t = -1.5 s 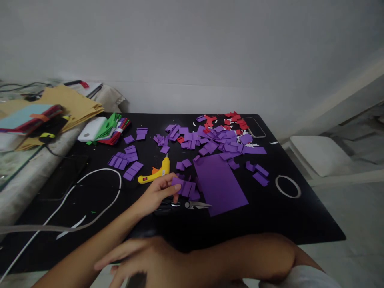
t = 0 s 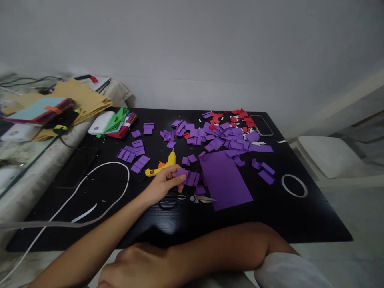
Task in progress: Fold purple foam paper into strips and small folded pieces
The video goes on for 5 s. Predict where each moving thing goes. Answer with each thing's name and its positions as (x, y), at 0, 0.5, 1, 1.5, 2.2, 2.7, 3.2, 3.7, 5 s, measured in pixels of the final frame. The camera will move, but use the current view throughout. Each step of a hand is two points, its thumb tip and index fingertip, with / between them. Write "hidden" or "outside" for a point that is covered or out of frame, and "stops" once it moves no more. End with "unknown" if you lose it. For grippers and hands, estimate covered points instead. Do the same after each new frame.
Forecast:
creased purple foam strip: (188, 178) (187, 173) (185, 172) (187, 174) (186, 179) (185, 180) (187, 177) (215, 147) (193, 170)
left hand: (188, 176)/(183, 180) (189, 174)/(182, 178) (186, 173)/(182, 176) (190, 176)/(185, 178) (192, 183)/(190, 181) (191, 183)/(189, 183) (189, 180)/(184, 184) (183, 175)/(179, 189) (180, 173)/(184, 173)
right hand: outside (145, 220)/(151, 214) (143, 243)/(146, 217) (196, 168)/(195, 159) (189, 179)/(189, 176) (189, 181)/(190, 180) (191, 177)/(191, 177) (216, 152)/(218, 155) (196, 170)/(198, 169)

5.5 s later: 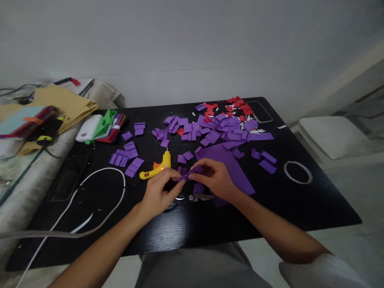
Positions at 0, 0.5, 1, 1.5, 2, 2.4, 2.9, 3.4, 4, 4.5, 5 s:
creased purple foam strip: (188, 174) (187, 179) (184, 176) (186, 175) (164, 161) (135, 167) hidden hidden hidden hidden hidden
pleated purple foam strip: (119, 159) (119, 159) (119, 159) (119, 159) (119, 159) (119, 159) (119, 159) (124, 154) (129, 148) (114, 148) (125, 150)
left hand: (183, 180)/(181, 179) (180, 178)/(182, 179) (177, 176)/(178, 177) (179, 176)/(179, 177) (159, 161)/(159, 164) (131, 165)/(130, 168) (140, 170)/(132, 169) unknown
right hand: (188, 177)/(191, 171) (185, 184)/(188, 173) (186, 176)/(188, 176) (188, 173)/(191, 176) (191, 170)/(192, 177) (199, 162)/(199, 176) (198, 161)/(198, 174) (199, 160)/(200, 172) (197, 168)/(195, 157) (198, 168)/(195, 159) (197, 168)/(194, 161)

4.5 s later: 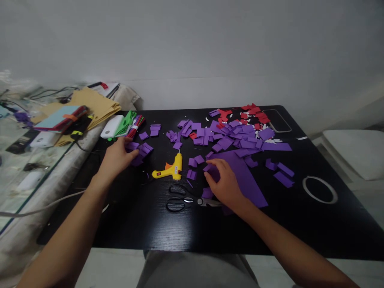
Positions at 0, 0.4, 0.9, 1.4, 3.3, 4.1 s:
pleated purple foam strip: (133, 146) (142, 148) (120, 134) hidden hidden hidden
left hand: (139, 150)/(133, 142) (147, 154)/(143, 141) (129, 143)/(119, 133) (138, 151)/(126, 150) unknown

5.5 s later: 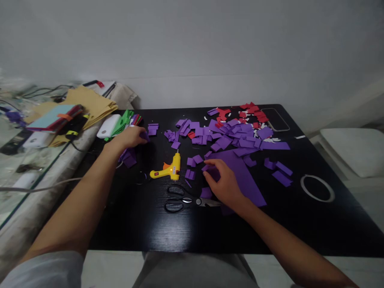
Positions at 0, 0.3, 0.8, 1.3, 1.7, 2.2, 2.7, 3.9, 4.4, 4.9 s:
small purple foam square: (145, 136) (152, 136) (153, 135) (151, 145) (152, 145) hidden hidden hidden hidden hidden
small folded purple foam piece: (170, 135) (170, 135) (170, 135) (170, 135) (170, 135) (167, 135) (162, 126) (164, 129) stops
left hand: (145, 140)/(146, 135) (151, 140)/(153, 135) (152, 138)/(152, 134) (154, 142)/(153, 140) (153, 150)/(154, 141) (166, 138)/(170, 132) (160, 129)/(161, 120) (151, 154)/(158, 142) (148, 155)/(153, 145) (151, 155)/(154, 144)

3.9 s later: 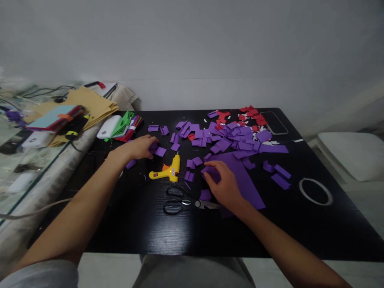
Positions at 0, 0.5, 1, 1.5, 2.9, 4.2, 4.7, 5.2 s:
large purple foam sheet: (240, 180) (240, 180) (240, 180) (240, 180) (240, 180) (228, 180) (239, 177) (252, 142)
left hand: (151, 155)/(158, 144) (148, 156)/(153, 147) (150, 156)/(154, 145) (146, 151)/(150, 140) (190, 187)/(194, 188) (187, 184)/(185, 188) (185, 181)/(189, 181) (174, 163)/(178, 158)
right hand: (207, 172)/(204, 166) (207, 172)/(205, 166) (210, 173)/(206, 163) (216, 164)/(214, 159) (211, 168)/(209, 160) (223, 163)/(232, 151) (249, 154)/(252, 137) (279, 121)/(289, 106)

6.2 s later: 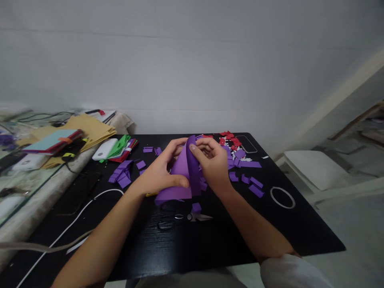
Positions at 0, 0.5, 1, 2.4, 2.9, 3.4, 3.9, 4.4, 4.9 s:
large purple foam sheet: (182, 174) (171, 172) (168, 172) (160, 188) (160, 190) (161, 187) (163, 181) (166, 176) (170, 168)
left hand: (190, 187)/(193, 141) (188, 161)/(186, 149) (180, 144)/(183, 159) (181, 160)/(178, 159) (184, 165)/(180, 166) (184, 167)/(179, 167) (182, 160)/(177, 161) (183, 155)/(177, 161) (169, 143)/(167, 158)
right hand: (189, 145)/(194, 145) (189, 146)/(194, 151) (176, 161)/(185, 141) (182, 164)/(182, 154) (181, 171)/(183, 160) (181, 173)/(184, 163) (180, 170)/(180, 153) (182, 156)/(184, 162) (185, 152)/(187, 158)

